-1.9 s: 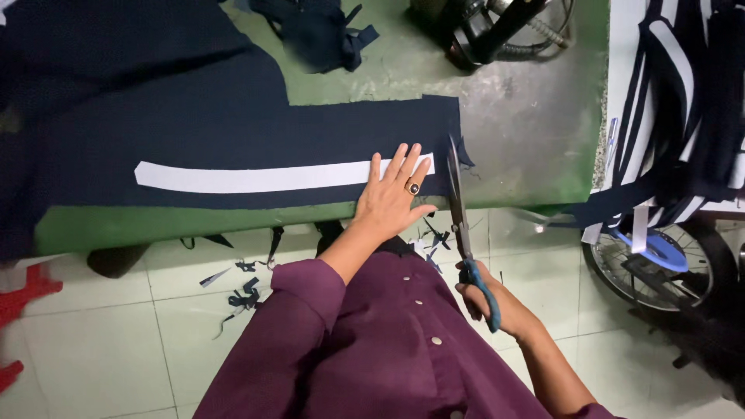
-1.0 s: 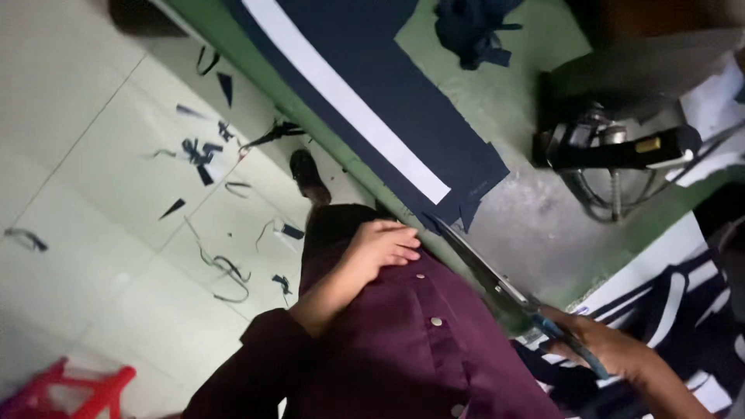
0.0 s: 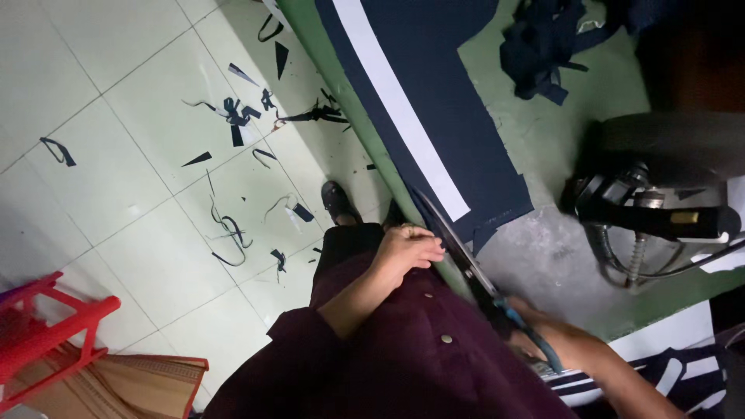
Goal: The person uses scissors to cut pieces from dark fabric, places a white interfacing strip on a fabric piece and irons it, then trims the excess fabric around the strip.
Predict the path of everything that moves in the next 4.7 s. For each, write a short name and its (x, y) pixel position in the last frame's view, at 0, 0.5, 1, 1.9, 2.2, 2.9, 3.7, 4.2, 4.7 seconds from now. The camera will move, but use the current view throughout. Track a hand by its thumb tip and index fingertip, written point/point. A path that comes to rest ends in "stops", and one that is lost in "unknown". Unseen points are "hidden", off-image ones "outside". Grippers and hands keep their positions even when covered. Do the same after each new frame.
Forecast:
large scissors with blue handles: (482, 279) (461, 247) (455, 235) (568, 315) (566, 322) (533, 287) (519, 264) (506, 244) (495, 228)
small bent navy fabric scrap: hidden hidden hidden (487, 229) (501, 227) (507, 236) stops
left hand: (441, 239)/(436, 240) (439, 242)/(438, 246) (440, 253)/(434, 245) (455, 240)/(448, 248) (500, 260)/(507, 250) (453, 231)/(415, 169) (452, 234)/(417, 171) (453, 230)/(412, 167) (383, 106)/(335, 24)
right hand: (511, 341)/(512, 333) (479, 300)/(472, 278) (476, 290)/(470, 265) (596, 394)/(586, 387) (584, 386)/(579, 388) (557, 343)/(562, 337) (539, 319)/(535, 293) (529, 297)/(513, 282) (519, 283)/(508, 268)

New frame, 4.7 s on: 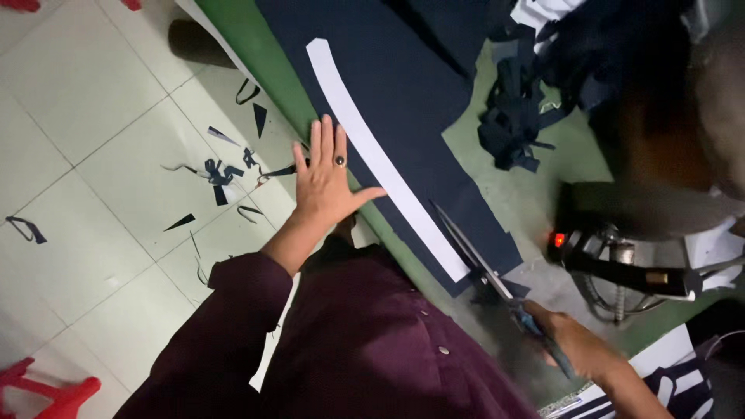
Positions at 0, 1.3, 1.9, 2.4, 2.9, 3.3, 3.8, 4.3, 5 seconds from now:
large scissors with blue handles: (498, 286) (448, 226) (428, 208) (412, 185) (392, 156) (380, 137) (376, 116) (460, 74) (407, 21)
left hand: (387, 190)/(338, 125) (384, 188)/(335, 124) (369, 160)/(325, 104) (342, 109)/(304, 47) (341, 108)/(303, 47) (341, 109)/(305, 51) (341, 109)/(303, 47) (355, 106)/(322, 51) (341, 89)/(317, 48)
right hand: (529, 339)/(516, 324) (473, 278)/(469, 273) (434, 252)/(451, 226) (417, 230)/(430, 206) (389, 202)/(413, 177) (377, 188)/(389, 184) (385, 169)/(386, 168) (518, 91)/(493, 73) (465, 16)/(432, 14)

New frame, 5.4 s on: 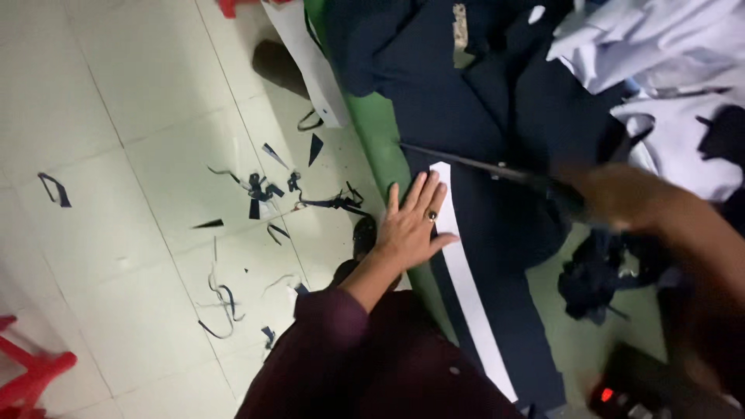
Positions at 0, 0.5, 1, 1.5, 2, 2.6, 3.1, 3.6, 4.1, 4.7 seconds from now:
large scissors with blue handles: (518, 177) (452, 341) (419, 293) (425, 281) (422, 260) (413, 261) outside outside outside outside
navy piece with pointed white interfacing strip: (463, 285) (463, 285) (463, 285) (463, 285) (463, 285) (463, 285) (463, 285) (463, 285) (463, 285) (471, 300)
left hand: (458, 238)/(444, 184) (351, 242)/(350, 235) (412, 177)/(410, 184) (413, 178)/(414, 184) (414, 180)/(412, 186) (391, 129)/(395, 129) (447, 229)/(451, 226) (450, 258)/(462, 248) (454, 267)/(457, 261) (427, 330)/(427, 328)
right hand: (588, 206)/(553, 174) (458, 407)/outside (416, 356)/(421, 334) (417, 328)/(428, 303) (423, 308)/(424, 303) (416, 307)/(424, 291) outside outside outside (519, 416)/outside

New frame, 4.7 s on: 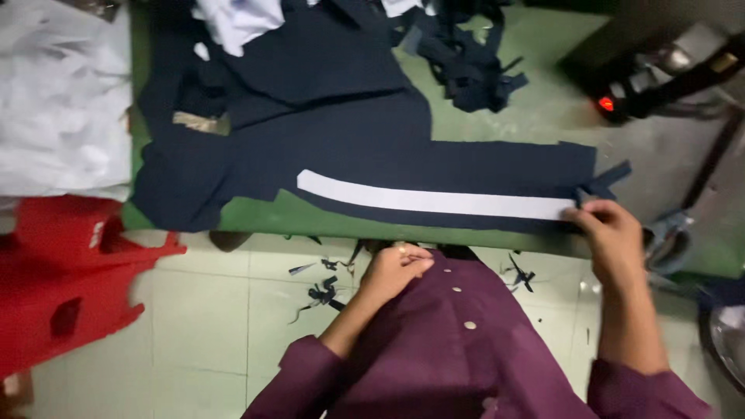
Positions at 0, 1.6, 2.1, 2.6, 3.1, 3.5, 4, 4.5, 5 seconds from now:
large scissors with blue handles: (694, 196) (694, 196) (694, 196) (694, 196) (694, 196) (708, 195) (709, 231) (595, 297) (593, 260)
large dark navy fabric: (285, 122) (320, 108) (299, 124) (294, 146) (291, 140) (298, 127) stops
small bent navy fabric scrap: (605, 180) (605, 180) (588, 201) (571, 221) (592, 212) (594, 228) stops
left hand: (428, 261)/(432, 258) (292, 102)/(287, 101) (266, 175)/(259, 167) (246, 240)/(251, 225) (311, 187)/(304, 154) (376, 174)/(375, 153) (570, 230)/(584, 196) (542, 209)/(551, 170) (543, 214)/(553, 171)
right hand: (567, 212)/(581, 212) outside/(738, 186) (565, 176)/(590, 176) (569, 189)/(595, 197) (596, 227)/(612, 216) (651, 237)/(689, 231) (689, 251)/(682, 284) (590, 352)/(575, 344) (577, 310)/(580, 317)

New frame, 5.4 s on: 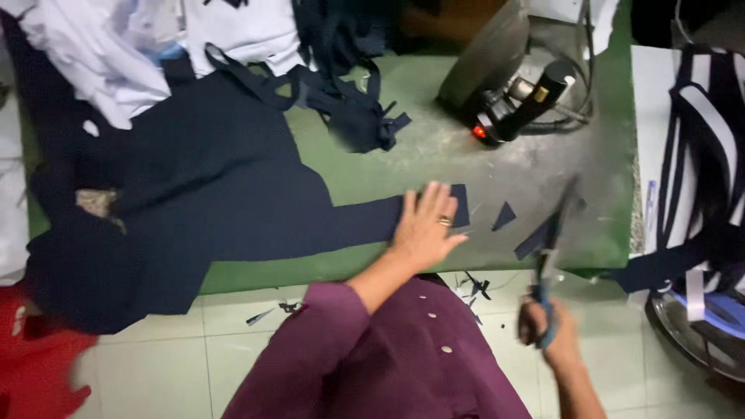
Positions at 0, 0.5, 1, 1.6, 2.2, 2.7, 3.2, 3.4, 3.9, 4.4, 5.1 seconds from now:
large scissors with blue handles: (549, 258) (590, 183) stops
large dark navy fabric: (192, 186) (192, 186) (207, 195) (223, 192) (220, 187) stops
navy piece with rounded white interfacing strip: hidden hidden hidden hidden hidden hidden outside (678, 276) (384, 333) (277, 268) (352, 237)
left hand: (466, 239)/(457, 197) (400, 230)/(398, 226) (153, 274)/(149, 266) (201, 281)/(191, 254) (277, 244)/(253, 214) (438, 248)/(431, 215) (483, 248)/(483, 240) (509, 279)/(509, 276) (329, 299)/(311, 277) (306, 260)/(307, 250) (257, 241)/(238, 254)
right hand: (525, 300)/(527, 316) (554, 210)/(588, 217) (513, 208)/(526, 204) (501, 219)/(511, 214) (429, 220)/(424, 209) (691, 200)/(707, 194) (740, 203)/outside (675, 261)/(667, 247) (403, 324)/(386, 284) (332, 286)/(330, 251) (464, 220)/(473, 219)

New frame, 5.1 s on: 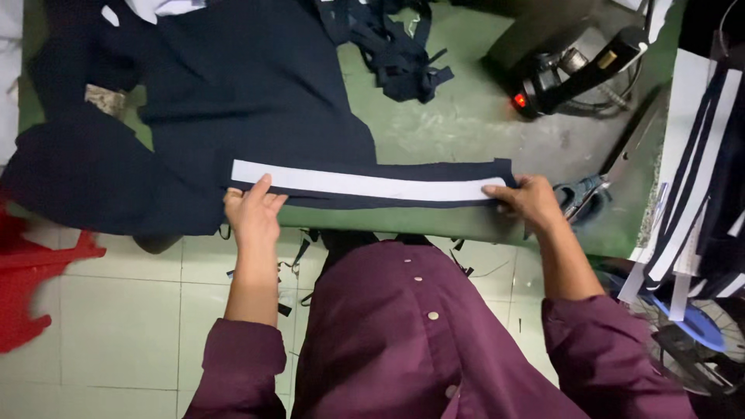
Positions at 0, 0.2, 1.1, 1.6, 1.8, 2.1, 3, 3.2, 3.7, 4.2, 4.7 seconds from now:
large scissors with blue handles: (613, 170) (613, 170) (613, 170) (613, 170) (613, 170) (613, 170) (603, 178) (605, 175) (613, 175) (619, 172) (644, 196)
left hand: (268, 176)/(245, 186) (244, 176)/(220, 187) (232, 182)/(217, 181) (229, 176)/(217, 178) (228, 177)/(216, 176) (224, 179)/(209, 181) (235, 215)/(236, 203) (353, 201)/(348, 191) (436, 179)/(434, 169) (437, 173)/(434, 174) (408, 220)/(400, 202)
right hand: (483, 189)/(491, 191) (498, 177)/(504, 181) (500, 184)/(511, 195) (499, 185)/(511, 197) (501, 186)/(511, 192) (503, 187)/(510, 193) (566, 210)/(607, 194) (566, 204)/(603, 193) (572, 208)/(606, 195) (578, 204)/(612, 192) (654, 208)/(630, 223)

